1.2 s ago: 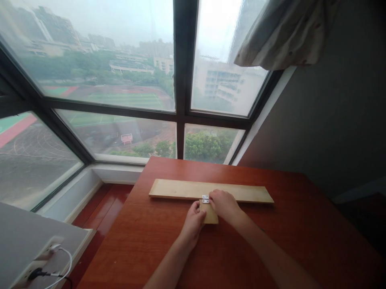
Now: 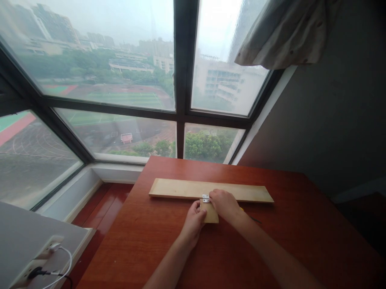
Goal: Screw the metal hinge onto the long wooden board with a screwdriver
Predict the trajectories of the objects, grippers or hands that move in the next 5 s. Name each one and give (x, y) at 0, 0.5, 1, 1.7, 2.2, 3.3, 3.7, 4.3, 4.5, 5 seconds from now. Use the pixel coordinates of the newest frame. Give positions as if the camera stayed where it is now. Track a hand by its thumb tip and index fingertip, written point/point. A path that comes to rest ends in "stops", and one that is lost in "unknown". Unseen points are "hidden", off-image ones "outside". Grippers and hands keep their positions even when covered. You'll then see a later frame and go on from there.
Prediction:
small wooden block: (209, 213) (209, 212) (209, 212) (209, 212) (210, 213) (210, 213) (211, 213) (211, 213) (210, 213) (201, 211)
metal screw: hidden hidden hidden (212, 198) (226, 212) (230, 213) stops
metal screw: hidden hidden hidden hidden hidden (230, 223) (226, 230) (223, 230) (226, 227) (232, 218)
left hand: (209, 210)/(206, 203) (210, 209)/(206, 203) (209, 210)/(206, 204) (209, 210)/(206, 203) (210, 212)/(207, 205) (210, 212)/(207, 205) (210, 212)/(207, 204) (210, 212)/(207, 205) (210, 212)/(207, 204) (202, 211)/(199, 199)
right hand: (212, 198)/(212, 201) (211, 201)/(211, 203) (212, 200)/(213, 203) (216, 199)/(214, 202) (231, 213)/(226, 213) (235, 214)/(228, 216) (231, 231)/(233, 231) (226, 230)/(227, 233) (229, 221)/(229, 224) (242, 208)/(240, 207)

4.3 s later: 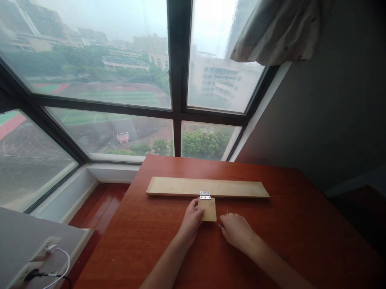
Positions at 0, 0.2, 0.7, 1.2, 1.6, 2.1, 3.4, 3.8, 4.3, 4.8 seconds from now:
small wooden block: (207, 210) (207, 210) (198, 208) (186, 213) (183, 213) (198, 220) (202, 220) stops
yellow and black screwdriver: hidden hidden hidden hidden (256, 205) (237, 188) (215, 182) (213, 183) (209, 181) (206, 179)
metal screw: (220, 226) (222, 222) (227, 213) stops
left hand: (207, 208)/(204, 202) (207, 209)/(204, 201) (199, 208)/(196, 197) (180, 212)/(182, 198) (168, 204)/(172, 198) (196, 220)/(194, 210) (198, 198)/(195, 180) stops
right hand: (223, 226)/(224, 228) (226, 216)/(226, 220) (238, 203)/(236, 203) (241, 198)/(237, 199) (243, 178)/(238, 178) (243, 163)/(238, 164) (221, 158)/(217, 161) (215, 159)/(211, 162) (205, 162)/(202, 164) (200, 172)/(201, 164)

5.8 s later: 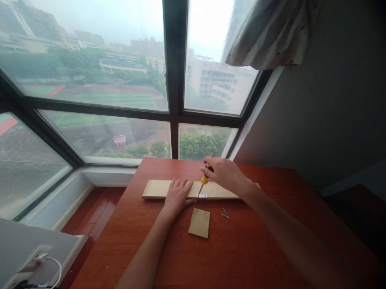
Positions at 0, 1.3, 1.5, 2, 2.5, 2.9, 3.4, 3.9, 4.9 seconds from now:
yellow and black screwdriver: (205, 180) (205, 180) (204, 181) (204, 180) (207, 179) (209, 180) (213, 181) (205, 182) (204, 183)
right hand: (203, 168)/(205, 165) (204, 169)/(208, 168) (208, 175)/(202, 164) (207, 175)/(202, 165) (209, 169)/(210, 164) (215, 172)/(211, 165) (219, 176)/(216, 166) (207, 176)/(203, 164) (207, 176)/(205, 168)

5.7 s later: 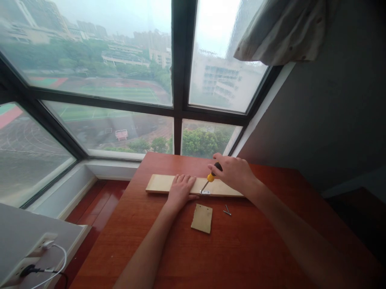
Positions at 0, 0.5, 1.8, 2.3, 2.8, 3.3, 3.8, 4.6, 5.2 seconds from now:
yellow and black screwdriver: (210, 177) (211, 178) (216, 178) (226, 177) (225, 179) (225, 180) (224, 182) (219, 180) (217, 179)
right hand: (211, 166)/(214, 161) (212, 168)/(215, 162) (223, 173)/(219, 165) (236, 172)/(234, 167) (235, 174)/(233, 169) (234, 175)/(232, 170) (233, 177)/(231, 173) (219, 168)/(229, 172) (221, 171)/(215, 166)

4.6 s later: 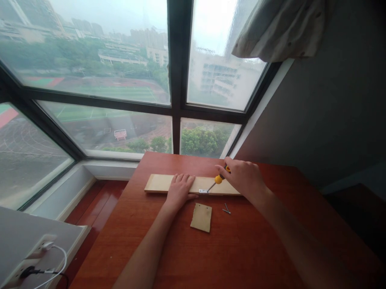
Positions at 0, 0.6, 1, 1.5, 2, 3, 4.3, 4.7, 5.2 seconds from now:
right hand: (219, 167)/(228, 170) (220, 170)/(214, 164) (221, 166)/(220, 165) (221, 168)/(219, 166) (223, 171)/(218, 165) (227, 176)/(220, 166) (225, 169)/(224, 160) (222, 166)/(229, 164) (222, 166)/(226, 164)

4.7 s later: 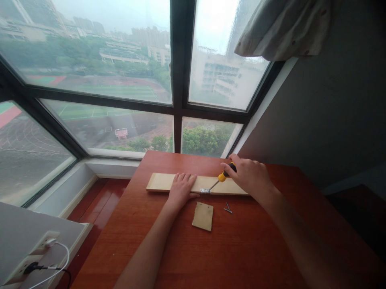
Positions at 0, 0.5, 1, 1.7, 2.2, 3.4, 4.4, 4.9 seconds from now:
yellow and black screwdriver: (222, 177) (221, 177) (221, 177) (222, 179) (221, 178) (221, 179) (219, 178) (214, 177)
right hand: (224, 166)/(231, 163) (224, 166)/(228, 163) (224, 166)/(229, 161) (229, 171)/(226, 162) (228, 171)/(226, 163) (225, 174)/(220, 157) (226, 172)/(220, 163) (222, 172)/(218, 164)

